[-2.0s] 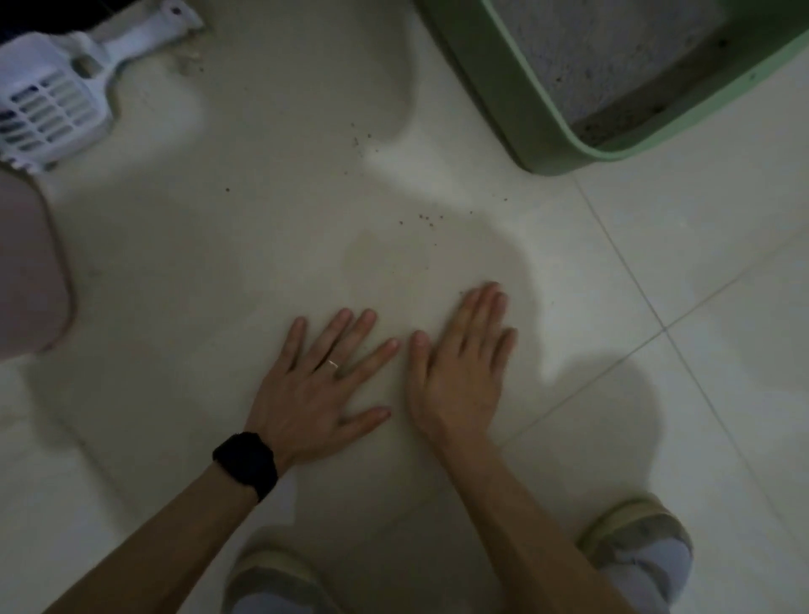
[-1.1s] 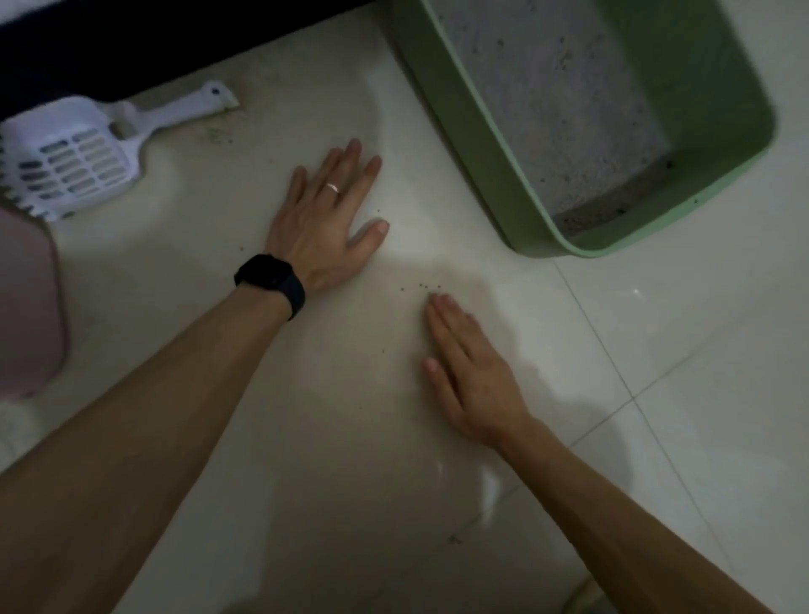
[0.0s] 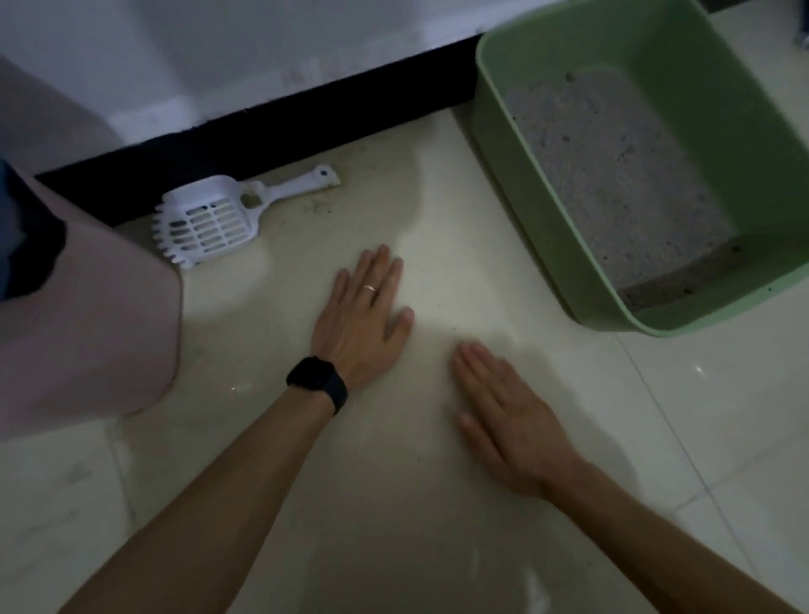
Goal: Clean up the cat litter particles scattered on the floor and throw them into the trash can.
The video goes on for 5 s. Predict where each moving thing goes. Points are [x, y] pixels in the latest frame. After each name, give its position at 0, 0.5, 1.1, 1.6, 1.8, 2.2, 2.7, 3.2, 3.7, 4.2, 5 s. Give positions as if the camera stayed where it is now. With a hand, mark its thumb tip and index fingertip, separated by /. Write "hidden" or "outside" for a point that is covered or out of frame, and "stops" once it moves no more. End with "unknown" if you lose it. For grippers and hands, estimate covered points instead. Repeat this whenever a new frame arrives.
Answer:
dark cat litter particles: [490, 349] [490, 349] [490, 349] [490, 349] [490, 349] [490, 349] [490, 349] [490, 349] [490, 349] [490, 349] [460, 466]
left hand: [405, 309]/[391, 260] [401, 272]/[393, 226] [437, 385]/[436, 341] [485, 443]/[474, 393] [478, 460]/[484, 415] [488, 395]/[494, 351] [450, 510]/[439, 441] [448, 460]/[431, 391] [430, 505]/[444, 451] [455, 473]/[447, 406] [453, 460]/[442, 460]
right hand: [463, 409]/[460, 353] [453, 424]/[438, 369] [474, 392]/[466, 344] [504, 459]/[504, 406] [534, 453]/[539, 400] [514, 492]/[513, 434] [504, 487]/[513, 432] [473, 520]/[471, 460] [467, 526]/[471, 473] [472, 495]/[491, 422] [470, 471]/[469, 458]

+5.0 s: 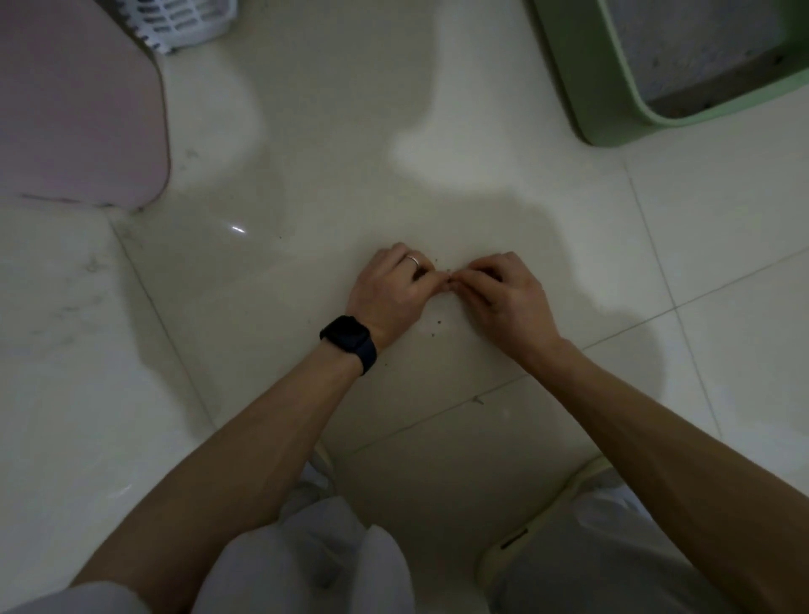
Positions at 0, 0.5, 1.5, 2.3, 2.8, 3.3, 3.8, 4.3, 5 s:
left hand: [442, 269]/[431, 271] [423, 218]/[404, 228] outside [417, 282]/[421, 260] [427, 271]/[426, 271] [416, 274]/[417, 278] outside/[168, 6] outside [309, 246]/[300, 191]
right hand: [457, 278]/[457, 271] [467, 229]/[469, 240] outside [459, 308]/[480, 284] [448, 293]/[465, 280] [442, 292]/[443, 286] [329, 15]/[341, 43] unknown

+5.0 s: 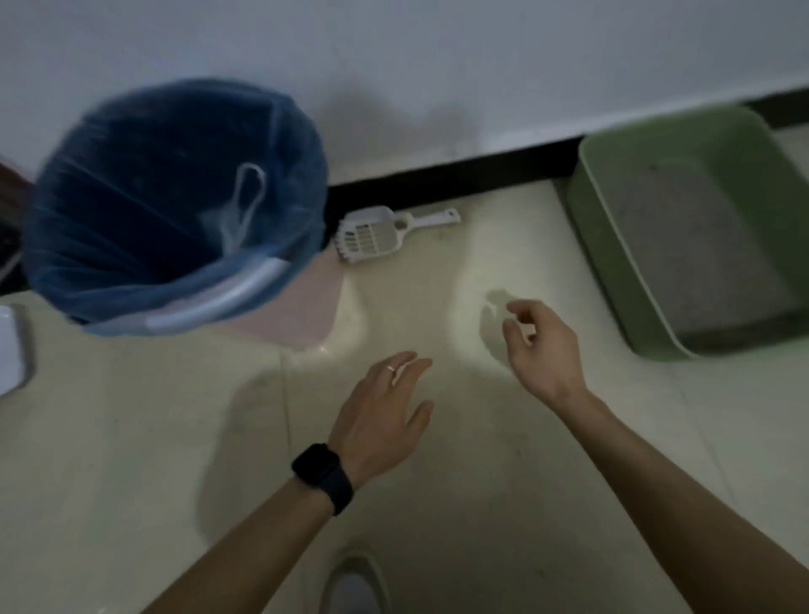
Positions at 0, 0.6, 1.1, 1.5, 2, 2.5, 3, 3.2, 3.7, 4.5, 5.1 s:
left hand: [429, 397]/[427, 357] [515, 449]/[513, 407] [441, 427]/[420, 384] [524, 478]/[526, 430] [484, 479]/[483, 427] [502, 483]/[501, 458] [501, 463]/[491, 465] [498, 461]/[490, 461] [478, 444]/[482, 449] [143, 229]/[151, 191] [431, 427]/[440, 393]
right hand: [510, 319]/[509, 306] [535, 482]/[532, 440] [500, 452]/[502, 408] [560, 481]/[561, 443] [531, 478]/[523, 425] [508, 486]/[517, 441] [512, 473]/[512, 466] [515, 469]/[519, 465] [544, 448]/[536, 446] [211, 204]/[199, 158] [523, 368]/[517, 354]

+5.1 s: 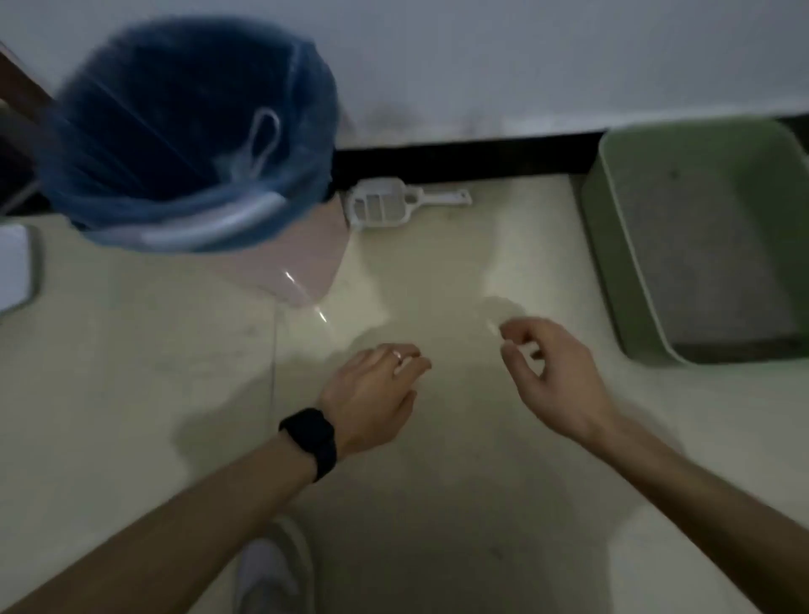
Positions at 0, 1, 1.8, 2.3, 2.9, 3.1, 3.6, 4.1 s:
left hand: [409, 390]/[423, 360] [466, 442]/[455, 444] [395, 277]/[384, 291] [129, 109]/[113, 68] [390, 460]/[400, 421] [406, 492]/[404, 456] [430, 475]/[423, 473] [456, 450]/[447, 447]
right hand: [508, 345]/[504, 332] [481, 448]/[481, 444] [440, 282]/[445, 295] [245, 118]/[227, 82] [504, 404]/[504, 380] [522, 485]/[524, 446] [496, 451]/[496, 439] [496, 440]/[502, 442]

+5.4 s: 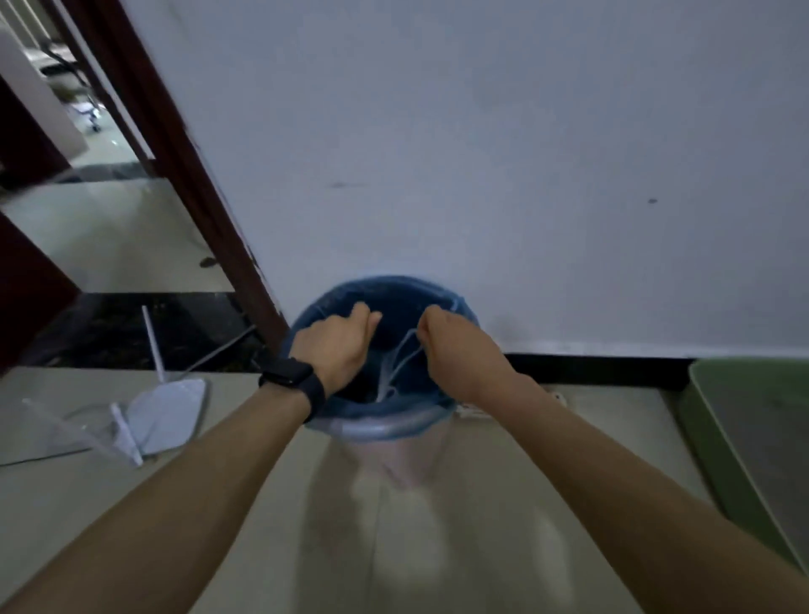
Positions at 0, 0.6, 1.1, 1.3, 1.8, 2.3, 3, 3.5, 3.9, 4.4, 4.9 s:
left hand: [376, 315]/[358, 326] [495, 436]/[488, 436] outside outside outside [497, 405]/[498, 408] [514, 515]/[521, 491] outside outside outside outside
right hand: [429, 338]/[425, 338] [553, 428]/[551, 424] outside outside outside [559, 437]/[558, 439] [553, 457]/[557, 456] outside outside outside outside

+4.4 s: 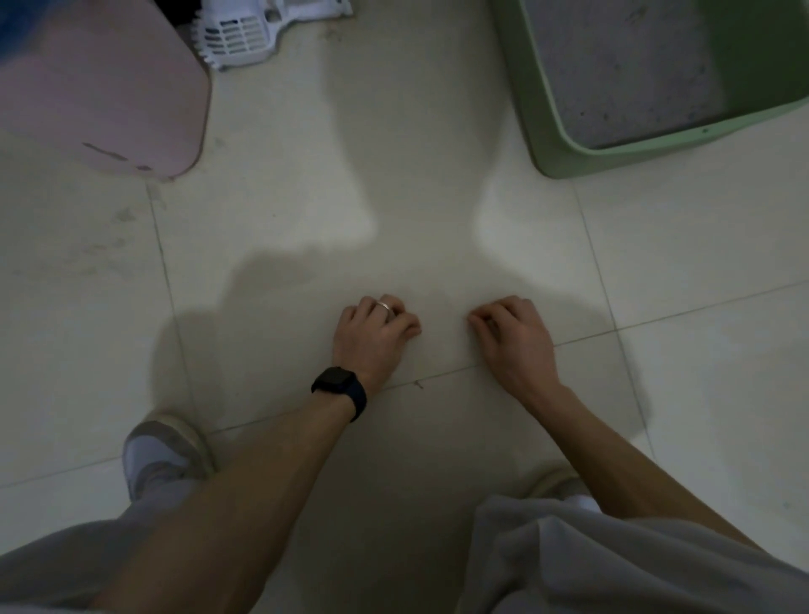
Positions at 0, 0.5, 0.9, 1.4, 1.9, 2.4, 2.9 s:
left hand: [411, 326]/[405, 328] [407, 322]/[406, 325] [289, 119]/[294, 124] outside outside outside outside
right hand: [476, 317]/[480, 316] [452, 300]/[457, 303] [415, 166]/[424, 177] outside outside outside outside

